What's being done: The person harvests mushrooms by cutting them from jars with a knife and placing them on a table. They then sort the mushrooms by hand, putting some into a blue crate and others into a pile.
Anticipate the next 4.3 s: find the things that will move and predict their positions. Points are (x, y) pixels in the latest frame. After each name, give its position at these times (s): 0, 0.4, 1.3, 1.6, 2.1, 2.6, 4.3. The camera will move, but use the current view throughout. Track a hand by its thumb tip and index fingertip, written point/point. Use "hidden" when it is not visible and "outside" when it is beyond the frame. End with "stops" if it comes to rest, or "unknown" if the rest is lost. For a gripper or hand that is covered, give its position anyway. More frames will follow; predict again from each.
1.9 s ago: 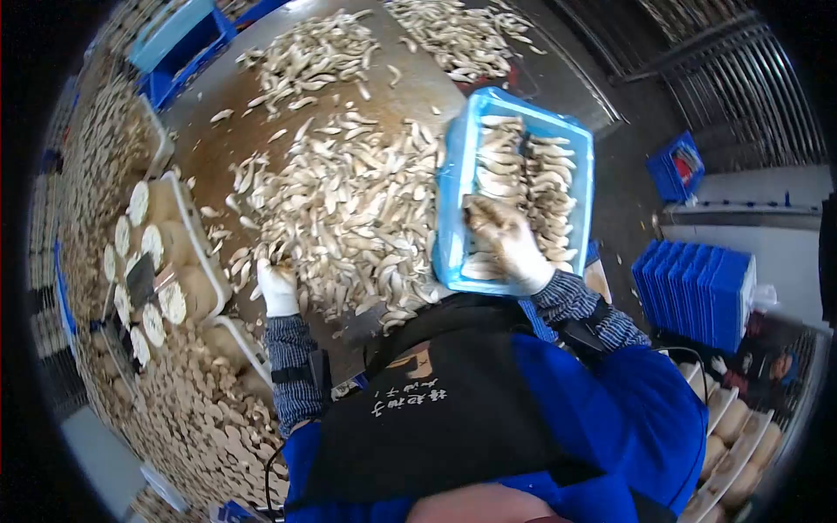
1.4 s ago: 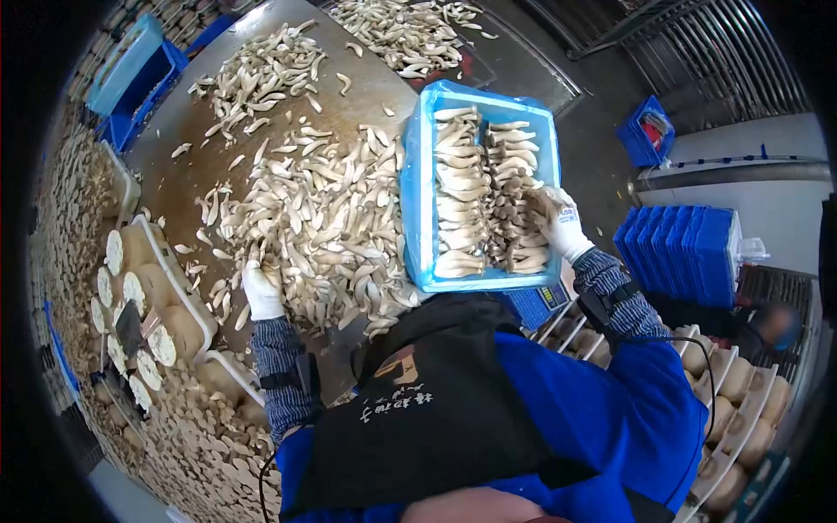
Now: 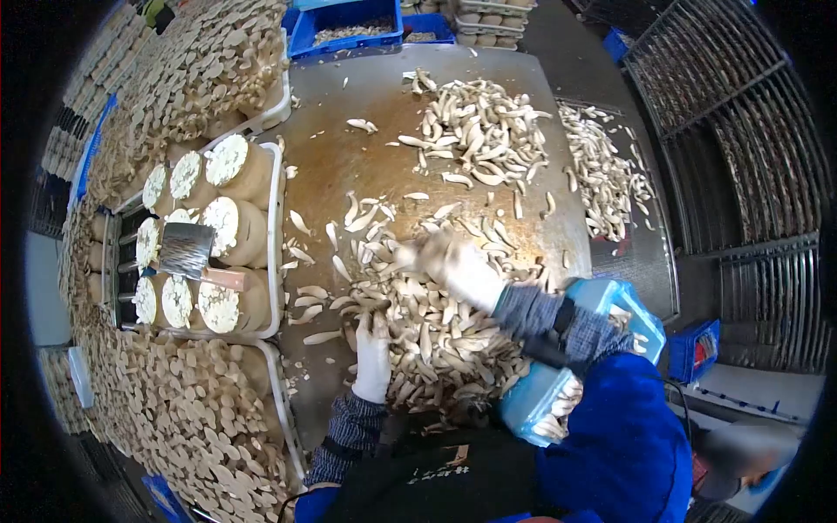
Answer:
left hand: (379, 313)/(387, 306) (374, 411)/(384, 409) (366, 447)/(372, 445) (360, 413)/(365, 409) (369, 404)/(372, 400) (390, 427)/(397, 416) (318, 471)/(308, 468)
right hand: (420, 282)/(423, 263) (447, 424)/(435, 412) (530, 213)/(534, 202) (533, 163)/(538, 149) (525, 168)/(535, 153) (415, 444)/(400, 425) (470, 413)/(482, 390)

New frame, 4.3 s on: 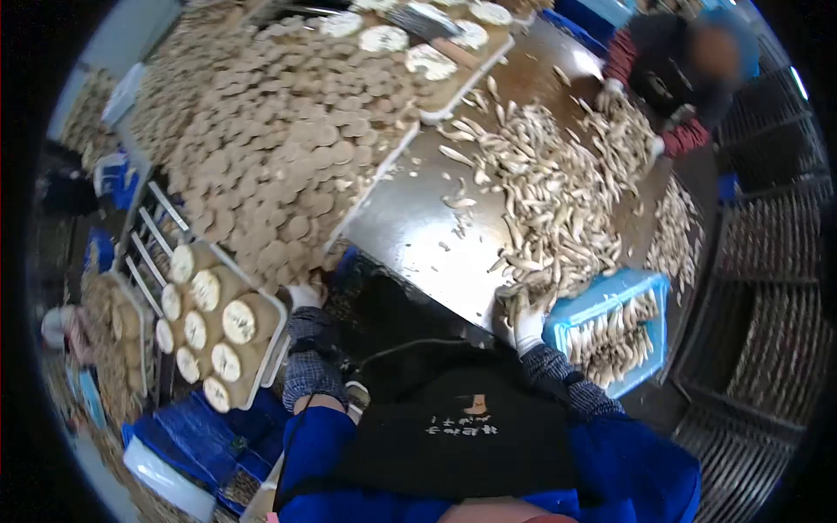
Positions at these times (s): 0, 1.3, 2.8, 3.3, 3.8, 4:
white tray of mushroom jars: (307, 150) (307, 150) (292, 162) (333, 217) (351, 137) (359, 138)
left hand: (314, 279)/(307, 269) (540, 221)/(558, 196) (214, 230)/(232, 221) (189, 260)/(199, 270) (206, 145)/(221, 158) (213, 135)/(226, 155)
right hand: (522, 293)/(543, 280) (538, 232)/(541, 205) (311, 286)/(307, 287) (454, 342)/(447, 337) (568, 229)/(561, 232) (568, 107)/(571, 111)

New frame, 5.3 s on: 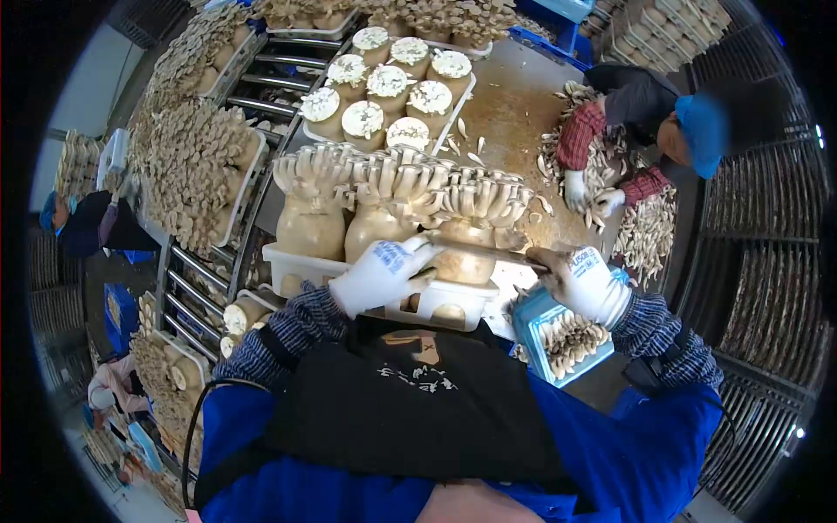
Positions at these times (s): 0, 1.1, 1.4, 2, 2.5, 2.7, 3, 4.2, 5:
cleaver with wooden handle: (477, 250) (489, 221) (482, 221) (481, 220) (475, 230) (474, 219) (471, 220) (496, 190) (391, 219)
white tray of mushroom jars: (390, 242) (381, 209) (398, 194) (422, 183) (428, 162) (447, 167) (460, 171) (451, 172) (350, 270)
mushroom cluster: (484, 196) (484, 196) (484, 196) (491, 177) (490, 191) (480, 162) (491, 112) stops
mushroom cluster: hidden hidden hidden hidden hidden hidden hidden (498, 158) (520, 161)
left hand: (429, 277)/(439, 249) (441, 269)/(446, 238) (441, 270)/(448, 241) (442, 269)/(450, 239) (439, 273)/(448, 243) (438, 278)/(450, 243) (440, 274)/(450, 242) (443, 276)/(452, 247) (374, 279)/(367, 241)
right hand: (552, 274)/(538, 253) (540, 237)/(542, 233) (521, 229)/(521, 227) (530, 234)/(530, 232) (493, 239)/(487, 234) (502, 228)/(503, 226) (508, 233)/(508, 227) (512, 215)/(516, 216) (447, 251)/(449, 238)

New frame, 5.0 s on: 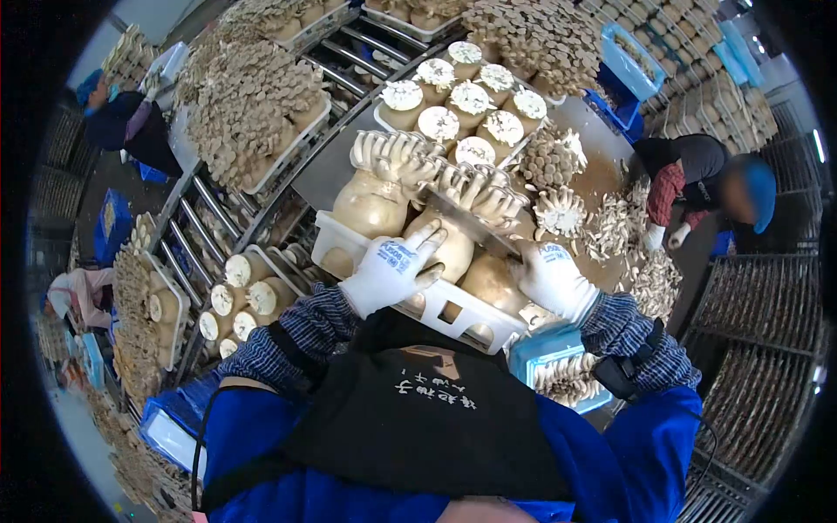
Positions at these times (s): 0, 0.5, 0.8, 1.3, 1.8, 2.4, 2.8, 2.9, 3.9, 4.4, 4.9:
cleaver with wooden handle: (468, 222) (494, 231) (491, 225) (477, 245) (476, 238) (464, 237) (474, 235) (471, 237) (466, 235) (448, 226) (476, 228)
mushroom cluster: (477, 192) (477, 192) (477, 192) (477, 192) (477, 192) (492, 206) (510, 200) (519, 205) (522, 234) stops
mushroom cluster: hidden hidden hidden hidden hidden hidden hidden (460, 208) (460, 208) (457, 204) (527, 185)
left hand: (435, 272)/(440, 235) (435, 279)/(439, 230) (437, 278)/(440, 232) (430, 298)/(431, 251) (437, 289)/(437, 250) (442, 291)/(440, 252) (433, 299)/(437, 254) (433, 299)/(436, 254) (438, 290)/(438, 251) (436, 295)/(437, 257) (430, 304)/(435, 261)
right hand: (517, 267)/(519, 256) (534, 263)/(535, 243) (531, 258)/(531, 246) (520, 273)/(514, 255) (524, 275)/(523, 265) (491, 253)/(490, 253) (511, 262)/(511, 255) (509, 263)/(509, 255) (499, 252)/(502, 250) (475, 241)/(476, 243) (504, 250)/(505, 248)

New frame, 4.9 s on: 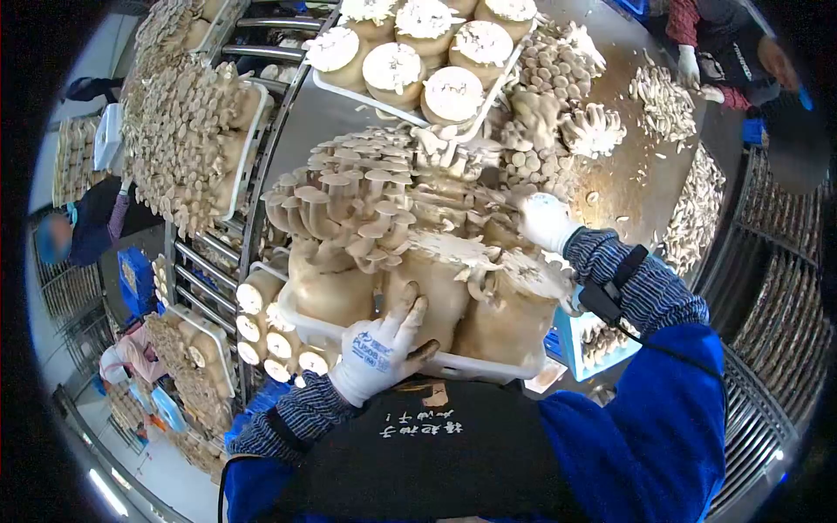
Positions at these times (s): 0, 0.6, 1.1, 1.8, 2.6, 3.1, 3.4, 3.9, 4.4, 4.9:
cleaver with wooden handle: (477, 194) (459, 187) hidden hidden (550, 196) (452, 290) (460, 269) (479, 234) (448, 206) (437, 207)
white tray of mushroom jars: (418, 288) (417, 286) (421, 284) (406, 284) (475, 305) (484, 292) (488, 287) (491, 290) (483, 286) (484, 297)
mushroom cluster: (455, 150) (455, 150) (455, 150) (455, 150) (506, 139) hidden hidden hidden hidden hidden
mushroom cluster: (333, 209) (333, 209) (333, 209) (333, 209) (333, 209) (333, 209) (333, 209) (333, 209) (333, 209) (466, 130)
left hand: (428, 348)/(420, 299) (429, 345)/(420, 297) (434, 342)/(426, 299) (305, 314)/(270, 293) (367, 318)/(357, 280) (383, 304)/(366, 251) (380, 306)/(364, 249) (383, 298)/(367, 236) (385, 299)/(368, 235) (393, 310)/(382, 246)
right hand: (520, 217)/(521, 211) (499, 201)/(500, 197) (475, 186)/(478, 185) (477, 186)/(480, 186) (573, 231)/(577, 228) (512, 339)/(508, 310) (517, 325)/(523, 309) (539, 295)/(540, 268) (514, 255)/(524, 244) (494, 242)/(498, 233)

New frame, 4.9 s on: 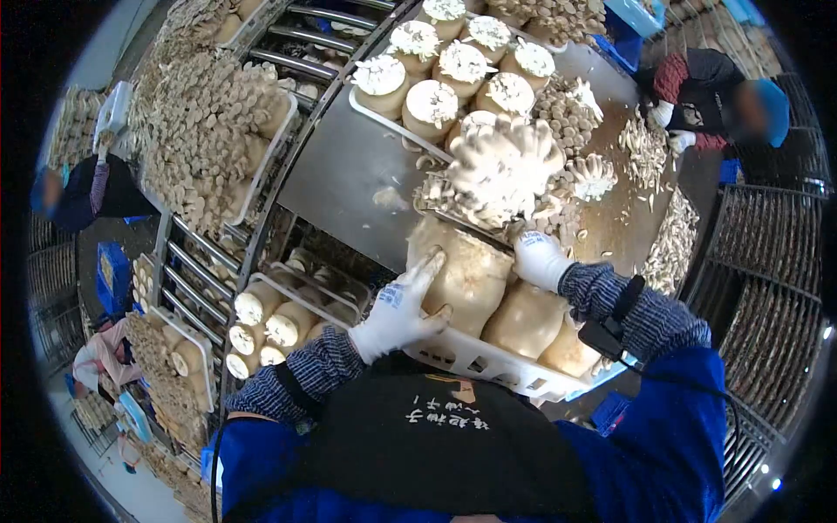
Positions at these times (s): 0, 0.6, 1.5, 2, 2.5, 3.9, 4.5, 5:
cleaver with wooden handle: (471, 230) (483, 234) (475, 232) (491, 223) (504, 215) (463, 215) (506, 219) (483, 95)
white tray of mushroom jars: (504, 311) (492, 306) (492, 306) (492, 306) (492, 306) (492, 306) (476, 308) (470, 307)
mushroom cluster: (502, 167) (551, 139) (551, 139) (551, 139) (551, 139) (551, 139) (551, 139) hidden
mushroom cluster: hidden (469, 197) (471, 197) (464, 207) (531, 171) (507, 185) stops
left hand: (446, 311)/(440, 255) (420, 214)/(404, 170) (431, 214)/(431, 210) (414, 210)/(414, 209) (461, 183)/(461, 183) (420, 194)/(419, 194) (392, 311)/(394, 286) (390, 340)/(399, 333)
right hand: (519, 262)/(521, 255) (539, 259)/(538, 247) (516, 253)/(518, 252) (501, 244)/(509, 242) (525, 243)/(524, 221) (485, 223)/(480, 208) (525, 229)/(519, 210) (488, 117)/(496, 89)

